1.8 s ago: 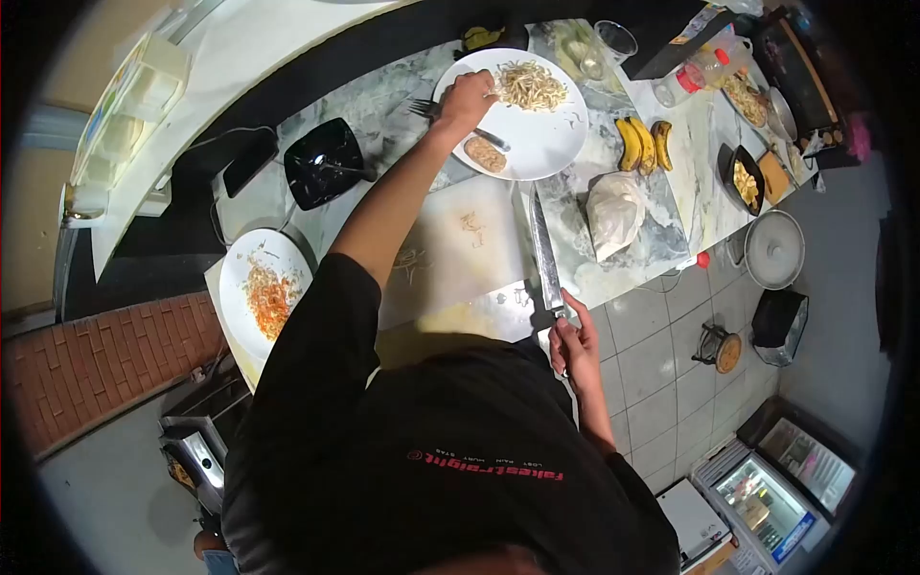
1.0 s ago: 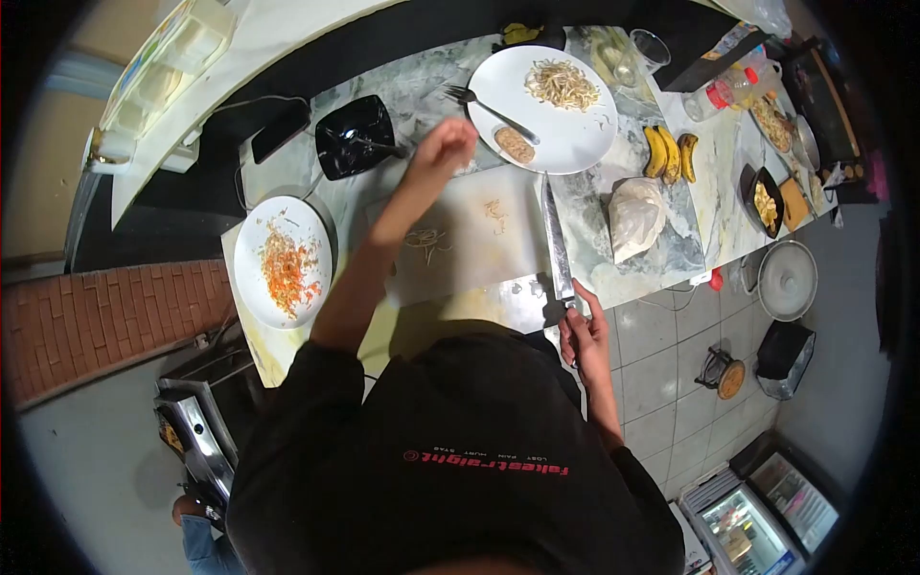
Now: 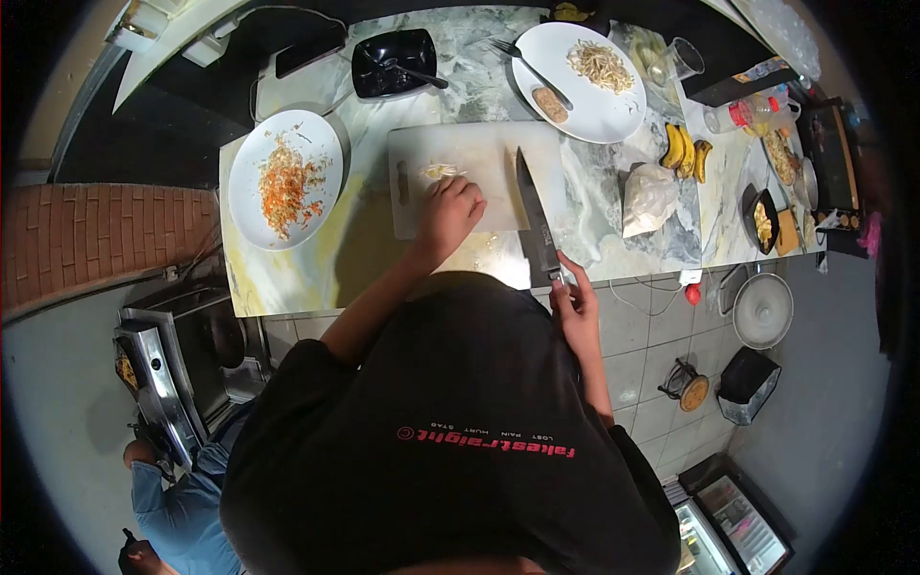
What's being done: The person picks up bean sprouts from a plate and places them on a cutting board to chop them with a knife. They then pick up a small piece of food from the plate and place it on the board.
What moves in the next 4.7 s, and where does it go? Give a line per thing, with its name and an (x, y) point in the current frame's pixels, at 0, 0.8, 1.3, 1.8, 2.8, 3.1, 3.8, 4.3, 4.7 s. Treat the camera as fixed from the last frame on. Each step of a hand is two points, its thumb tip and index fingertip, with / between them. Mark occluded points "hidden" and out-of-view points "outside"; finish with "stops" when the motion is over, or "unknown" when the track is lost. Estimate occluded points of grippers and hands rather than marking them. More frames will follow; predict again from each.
large kitchen knife: (543, 237) (531, 231) (530, 232) (534, 222) (533, 223) (534, 224) (528, 230) (539, 223) (584, 231)
white bean sprout: (479, 200) (496, 189) (497, 188) (483, 181) (471, 180) stops
left hand: (484, 205)/(476, 202) (490, 193)/(488, 191) (489, 193)/(487, 191) (482, 187)/(478, 186) (465, 191)/(459, 186) (471, 198)/(465, 185) (452, 188)/(455, 167) (480, 187)/(479, 152) (564, 69)/(571, 45)
right hand: (556, 287)/(558, 255) (555, 282)/(550, 249) (552, 280)/(547, 248) (558, 282)/(551, 243) (552, 269)/(553, 240) (552, 272)/(553, 243) (550, 274)/(548, 244) (558, 275)/(557, 246) (576, 279)/(594, 256)

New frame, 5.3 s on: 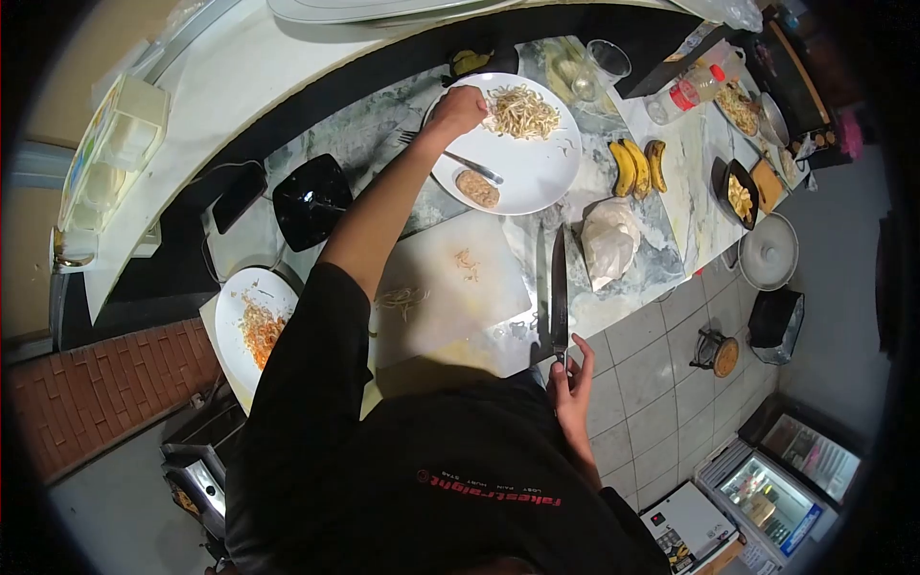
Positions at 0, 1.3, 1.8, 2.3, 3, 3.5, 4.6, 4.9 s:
large kitchen knife: (559, 313) (554, 309) (517, 306) (499, 317) (499, 322) (487, 334) stops
white bean sprout: (487, 112) (437, 218) (420, 314) (417, 329) (423, 315) (429, 319) stops
left hand: (488, 113)/(481, 108) (451, 213)/(447, 206) (424, 304)/(421, 299) (426, 325)/(423, 314) (435, 312)/(430, 308) (436, 309)/(428, 307) (445, 300)/(436, 304) (445, 301)/(436, 304)
right hand: (556, 364)/(575, 337) (552, 360)/(569, 329) (529, 356)/(536, 326) (523, 357)/(518, 331) (527, 367)/(526, 343) (525, 374)/(516, 353) (528, 370)/(512, 348) (528, 370)/(510, 345)

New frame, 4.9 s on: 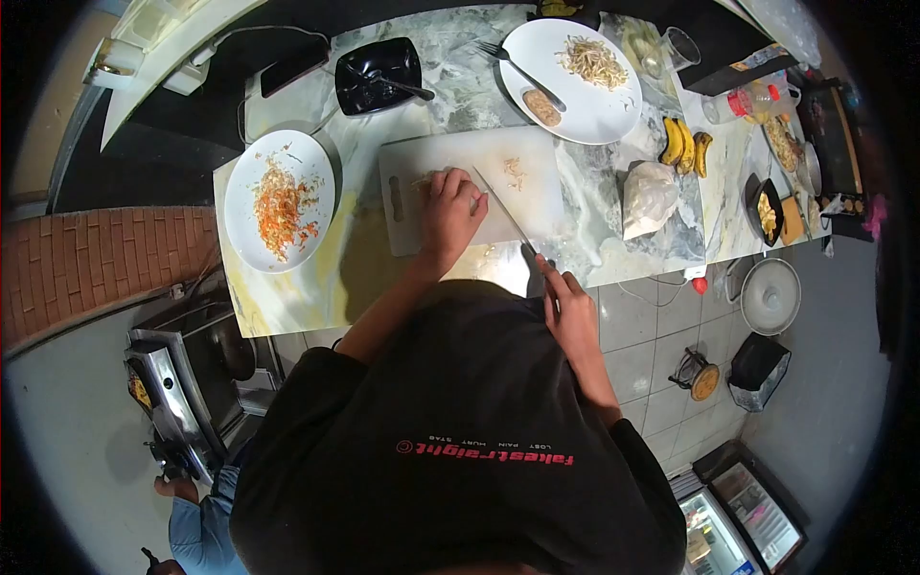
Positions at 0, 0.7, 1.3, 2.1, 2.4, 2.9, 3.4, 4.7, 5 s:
large kitchen knife: (520, 234) (541, 229) (518, 243) (536, 240) (533, 243) (525, 249) (522, 240) (522, 232) (539, 230)
white bean sprout: (476, 203) (481, 198) (481, 198) (481, 198) (478, 194) (481, 197) (482, 194) (460, 192) hidden
left hand: (485, 200)/(476, 200) (465, 220)/(463, 209) (464, 227)/(469, 214) (489, 185)/(498, 173) (472, 194)/(468, 189) (487, 202)/(479, 193) (486, 203)/(483, 192) (464, 199)/(463, 183) (462, 191)/(461, 174)
right hand: (552, 291)/(542, 256) (561, 280)/(560, 252) (544, 286)/(540, 260) (561, 285)/(559, 257) (558, 289)/(556, 260) (552, 299)/(550, 271) (549, 290)/(544, 260) (548, 283)/(544, 254) (556, 282)/(556, 255)

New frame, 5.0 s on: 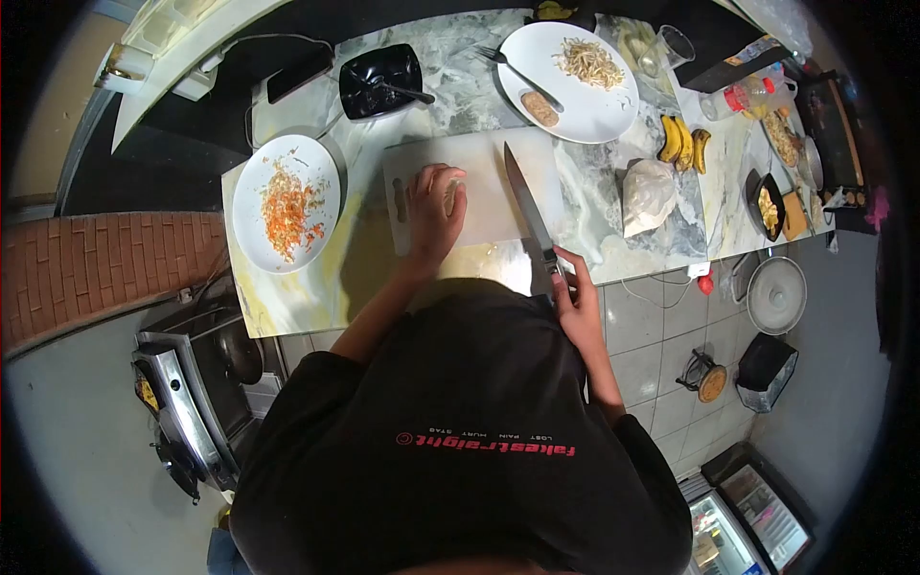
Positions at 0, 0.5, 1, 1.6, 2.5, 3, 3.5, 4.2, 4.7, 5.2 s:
large kitchen knife: (539, 227) (549, 226) (568, 229) (565, 234) (549, 228) (534, 221) (537, 222) (540, 219) (546, 224) (534, 229)
left hand: (463, 191)/(462, 174) (505, 162)/(516, 155) (506, 119)/(545, 121) (509, 192)/(511, 152) (514, 189)/(526, 159) (469, 146)/(473, 129) (461, 159)/(464, 142) (469, 168)/(472, 151) (523, 199)/(519, 171) (501, 177)/(491, 146)
right hand: (557, 278)/(556, 252) (565, 279)/(564, 249) (578, 283)/(581, 255) (574, 279)/(578, 255) (561, 269)/(565, 246) (559, 279)/(557, 250) (558, 289)/(550, 251) (560, 291)/(552, 249) (566, 299)/(559, 256) (557, 298)/(546, 257)

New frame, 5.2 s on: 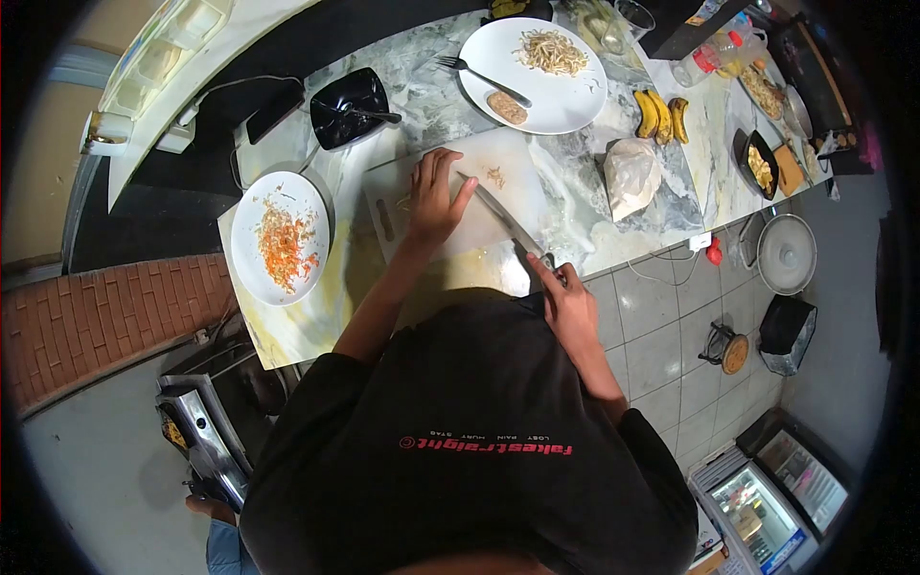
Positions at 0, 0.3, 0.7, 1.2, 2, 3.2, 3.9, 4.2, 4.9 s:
large kitchen knife: (516, 229) (519, 226) (523, 225) (519, 224) (552, 221) (581, 204) stops
left hand: (475, 183)/(461, 154) (467, 185)/(458, 159) (464, 188)/(473, 156) (462, 187)/(472, 155) (476, 184)/(484, 150) (448, 222)/(445, 199) (443, 224)/(444, 207) (430, 220)/(431, 206) (433, 206)/(433, 191)
right hand: (552, 293)/(532, 255) (550, 292)/(531, 251) (556, 293)/(539, 251) (550, 288)/(533, 246) (568, 271)/(568, 244) (597, 246)/(598, 215) (610, 198)/(604, 170) (634, 86)/(623, 72) (596, 81)/(598, 76)

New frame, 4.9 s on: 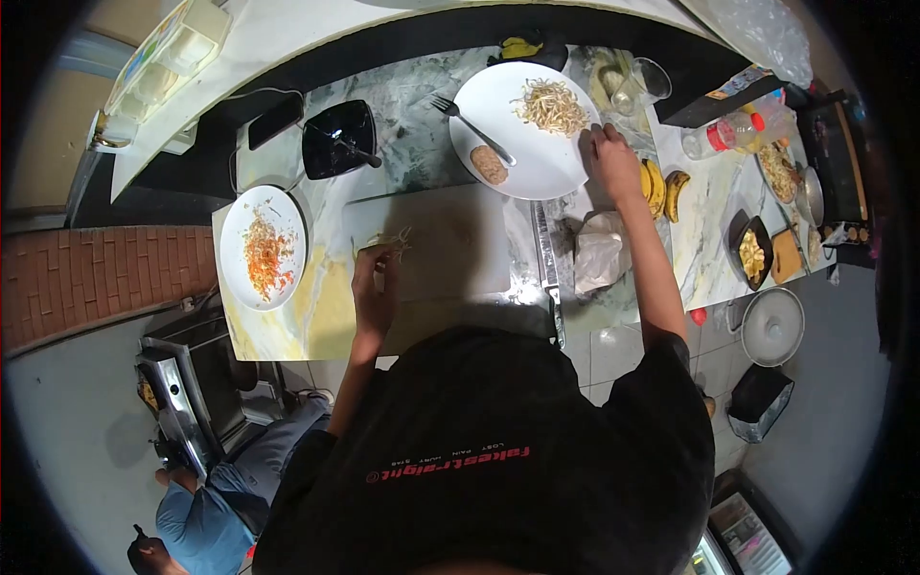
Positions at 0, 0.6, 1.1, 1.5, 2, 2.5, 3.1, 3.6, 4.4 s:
large kitchen knife: (549, 273) (549, 273) (549, 273) (531, 275) (548, 274) (532, 320) (471, 294) (462, 293) (463, 289)
white bean sprout: (589, 132) (488, 211) (384, 300) (376, 258) (432, 251) (433, 249) (432, 248) (430, 244) hidden
left hand: (393, 261)/(394, 247) (434, 244)/(434, 215) (376, 299)/(382, 286) (373, 270)/(375, 263) (434, 256)/(435, 251) (429, 255)/(428, 250) stops
right hand: (591, 146)/(596, 139) (497, 229)/(489, 202) (389, 313)/(383, 282) (521, 315)/(531, 305) (549, 314)/(565, 306) (540, 362)/(547, 356) (481, 341)/(488, 320) (480, 344)/(476, 321) (484, 342)/(479, 318)

